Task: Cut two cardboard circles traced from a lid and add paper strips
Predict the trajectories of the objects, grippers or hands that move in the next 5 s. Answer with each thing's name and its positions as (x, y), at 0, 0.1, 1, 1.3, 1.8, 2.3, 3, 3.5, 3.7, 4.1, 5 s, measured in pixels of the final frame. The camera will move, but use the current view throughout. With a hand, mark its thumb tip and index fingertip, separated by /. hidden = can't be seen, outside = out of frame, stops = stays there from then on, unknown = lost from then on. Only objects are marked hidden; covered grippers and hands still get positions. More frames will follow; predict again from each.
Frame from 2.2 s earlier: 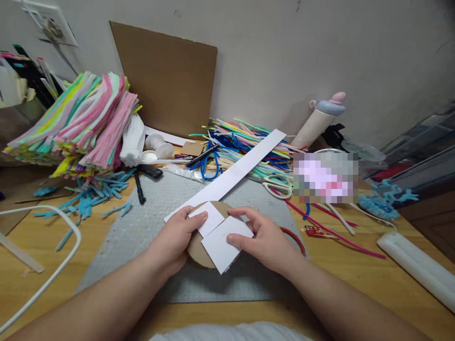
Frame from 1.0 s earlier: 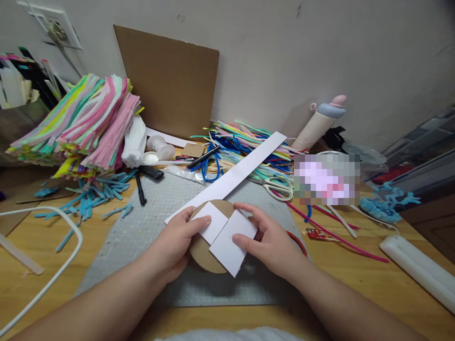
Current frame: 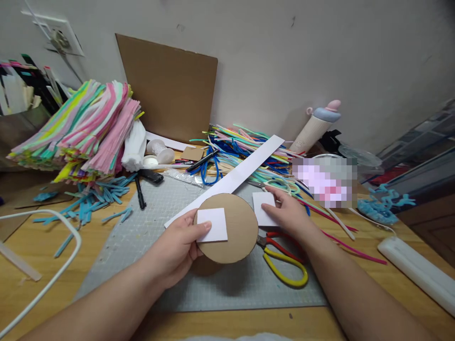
brown cardboard circle: (227, 228) (226, 227) (205, 211) (207, 211) (228, 230) (235, 242) (204, 275) stops
small white paper square: (212, 224) (211, 223) (195, 213) (197, 213) (218, 230) (226, 245) (213, 247) (199, 225) (184, 212) (194, 220) (225, 214)
long white paper strip: (232, 181) (232, 181) (232, 181) (232, 181) (232, 181) (232, 181) (232, 181) (232, 181) (233, 178) (230, 184) (317, 102)
left hand: (217, 224)/(221, 208) (215, 223)/(220, 206) (199, 212)/(200, 197) (202, 210)/(202, 201) (226, 227)/(224, 209) (229, 242)/(227, 223) (213, 244)/(215, 228) (199, 215)/(198, 216) (182, 204)/(183, 203) (195, 209)/(198, 208) (205, 208)/(204, 200)
right hand: (263, 202)/(263, 188) (262, 205)/(262, 189) (306, 186)/(300, 187) (260, 207)/(256, 207) (235, 232)/(237, 219) (244, 229)/(249, 214) (262, 208)/(259, 203) (245, 216)/(242, 209) (227, 192)/(223, 193) (222, 184)/(222, 189) (229, 213)/(226, 185)

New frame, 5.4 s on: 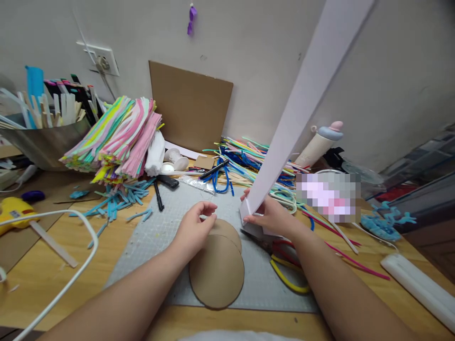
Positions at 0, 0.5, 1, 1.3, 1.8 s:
small white paper square: (246, 210) (244, 216) (231, 263) (229, 273) (228, 264)
long white paper strip: (295, 118) (331, 142) (328, 148) (314, 148) (297, 157)
left hand: (216, 214)/(217, 209) (227, 222)/(224, 215) (236, 258)/(246, 244) (237, 266)/(250, 267) (244, 263)/(252, 275)
right hand: (245, 219)/(243, 197) (246, 227)/(245, 202) (250, 295)/(226, 240) (250, 303)/(222, 244) (248, 282)/(227, 219)

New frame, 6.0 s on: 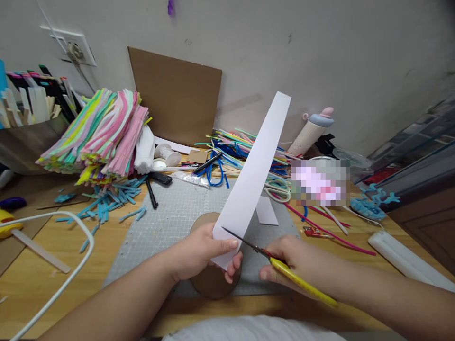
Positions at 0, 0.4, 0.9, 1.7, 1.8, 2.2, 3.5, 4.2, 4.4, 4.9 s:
brown cardboard circle: (213, 270) (213, 270) (213, 270) (213, 270) (213, 270) (213, 270) (213, 270) (223, 240) (219, 239) (218, 239)
small white paper square: (225, 251) (224, 251) (224, 252) (223, 250) (223, 250) (219, 247) (202, 216) (224, 228) (217, 233) (233, 230)
long white paper strip: (257, 170) (259, 171) (259, 168) (250, 186) (249, 189) (249, 185) (255, 177) (263, 173) stops
red and yellow scissors: (277, 262) (274, 260) (270, 260) (265, 262) (266, 259) (261, 254) (285, 214) stops
small white paper square: hidden hidden hidden hidden hidden hidden hidden hidden (212, 246) (209, 234)
left hand: (242, 243)/(241, 258) (243, 244)/(240, 257) (242, 245)/(239, 262) (240, 246)/(238, 259) (240, 246)/(238, 259) (238, 244)/(234, 256) (205, 206)/(212, 203) (211, 202)/(204, 194) (208, 237)/(201, 210) (207, 245)/(207, 225)
right hand: (258, 276)/(278, 281) (253, 277)/(273, 275) (249, 275)/(267, 278) (241, 270)/(270, 277) (241, 262)/(269, 275) (237, 255)/(264, 271) (231, 233)/(220, 212) (226, 245)/(220, 214) (218, 255)/(211, 221) (237, 245)/(228, 225)

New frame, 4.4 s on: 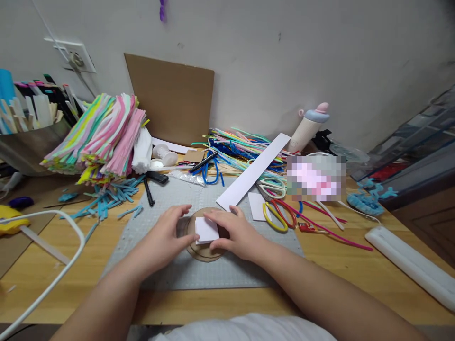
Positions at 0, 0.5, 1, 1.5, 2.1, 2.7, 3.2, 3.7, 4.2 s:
small white paper square: (208, 228) (224, 226) (221, 227) (220, 228) (219, 228) (220, 226) (220, 227) (231, 214) (238, 210)
small white paper square: (203, 241) (201, 230) (201, 230) (200, 231) (199, 231) (203, 231) stops
left hand: (198, 232)/(193, 207) (200, 240)/(200, 221) (198, 246)/(196, 215) (199, 256)/(198, 215) (197, 257)/(190, 202) (203, 240)/(210, 239) (202, 239)/(213, 233) stops
right hand: (209, 249)/(203, 217) (228, 240)/(219, 221) (232, 232)/(223, 213) (216, 240)/(208, 221) (212, 240)/(205, 225) (217, 244)/(211, 216) (224, 237)/(214, 219) (233, 214)/(226, 195) (244, 196)/(225, 195)

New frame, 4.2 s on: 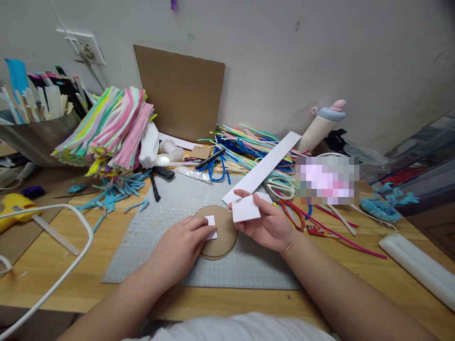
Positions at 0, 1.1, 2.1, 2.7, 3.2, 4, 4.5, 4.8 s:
small white paper square: (245, 209) (226, 227) (227, 225) (227, 225) (220, 223) stops
left hand: (207, 236)/(219, 232) (208, 234)/(216, 232) (206, 240)/(223, 231) (217, 260)/(221, 230) (220, 278)/(219, 232) (182, 236)/(197, 223) (197, 252)/(188, 201) (198, 253)/(188, 202)
right hand: (253, 195)/(233, 193) (228, 239)/(222, 228) (239, 208)/(233, 206) (230, 211)/(221, 203) (217, 229)/(209, 215) (214, 240)/(207, 223) stops

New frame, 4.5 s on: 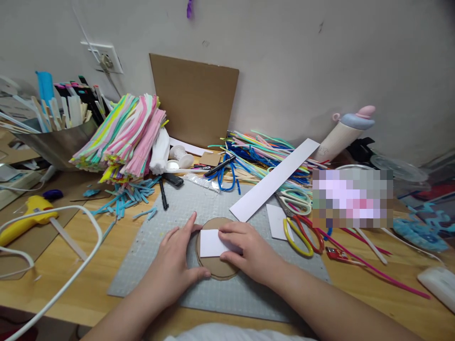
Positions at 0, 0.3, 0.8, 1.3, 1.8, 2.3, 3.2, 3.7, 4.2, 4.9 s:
left hand: (204, 268)/(197, 214) (205, 269)/(197, 214) (205, 267)/(204, 221) (223, 278)/(229, 257) (222, 272)/(227, 250) (223, 277)/(227, 250) (227, 290)/(227, 252) (225, 278)/(227, 249) (223, 270)/(228, 249) (214, 263)/(228, 248)
right hand: (223, 257)/(216, 237) (223, 258)/(216, 239) (221, 258)/(216, 240) (224, 260)/(220, 223) (252, 251)/(240, 229) (243, 257)/(239, 232) (242, 255)/(236, 232) (244, 244)/(239, 220) (253, 261)/(258, 281) (238, 256)/(231, 236)

